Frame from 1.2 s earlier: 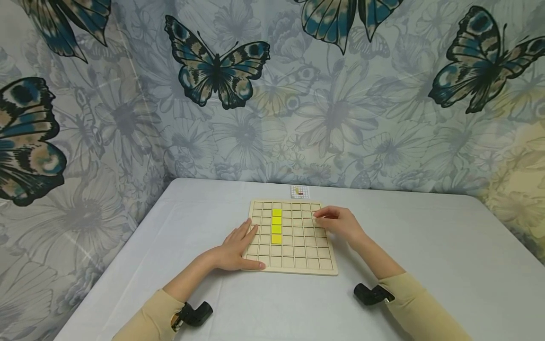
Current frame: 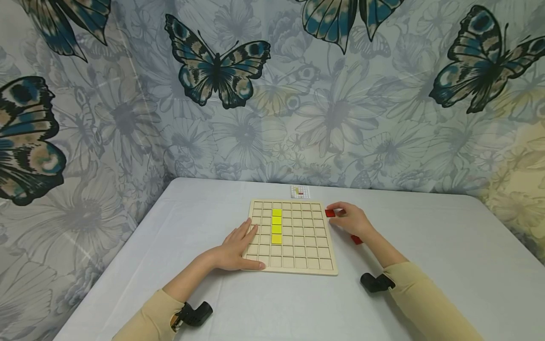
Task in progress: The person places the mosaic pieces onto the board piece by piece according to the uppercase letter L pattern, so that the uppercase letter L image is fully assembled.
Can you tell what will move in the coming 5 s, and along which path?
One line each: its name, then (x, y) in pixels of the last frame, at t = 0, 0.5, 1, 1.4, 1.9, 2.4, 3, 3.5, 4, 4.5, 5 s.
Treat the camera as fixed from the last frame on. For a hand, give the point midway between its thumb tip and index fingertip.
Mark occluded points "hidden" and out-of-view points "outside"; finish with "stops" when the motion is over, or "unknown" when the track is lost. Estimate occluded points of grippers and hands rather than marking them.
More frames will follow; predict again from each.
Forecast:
red square mosaic tile: (330, 213) (332, 217) (333, 218) (333, 217) (330, 219) (321, 223) (308, 230) (297, 235) (290, 238) stops
right hand: (337, 214) (339, 217) (340, 218) (341, 217) (338, 219) (329, 223) (315, 231) (303, 237) (296, 240) stops

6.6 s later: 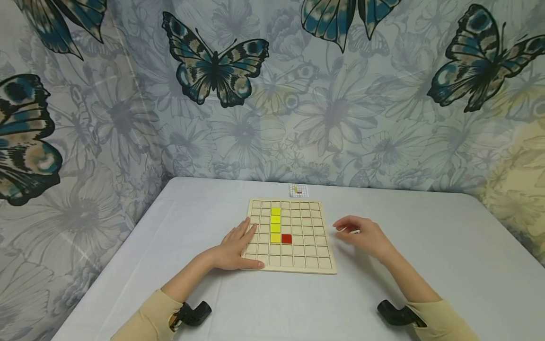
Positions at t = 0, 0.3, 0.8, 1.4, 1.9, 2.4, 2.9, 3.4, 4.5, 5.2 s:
red square mosaic tile: hidden hidden (356, 237) (356, 236) (355, 236) (350, 234) (337, 235) (321, 237) (301, 240) (298, 239)
right hand: (343, 231) (355, 232) (366, 238) (365, 238) (365, 238) (360, 237) (344, 236) (330, 238) (310, 241) (307, 241)

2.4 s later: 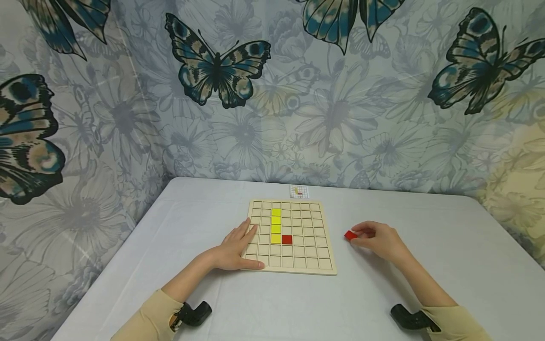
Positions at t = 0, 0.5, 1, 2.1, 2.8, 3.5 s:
red square mosaic tile: (350, 235) (337, 236) (321, 238) (302, 240) stops
right hand: (360, 238) (345, 237) (331, 239) (310, 242) stops

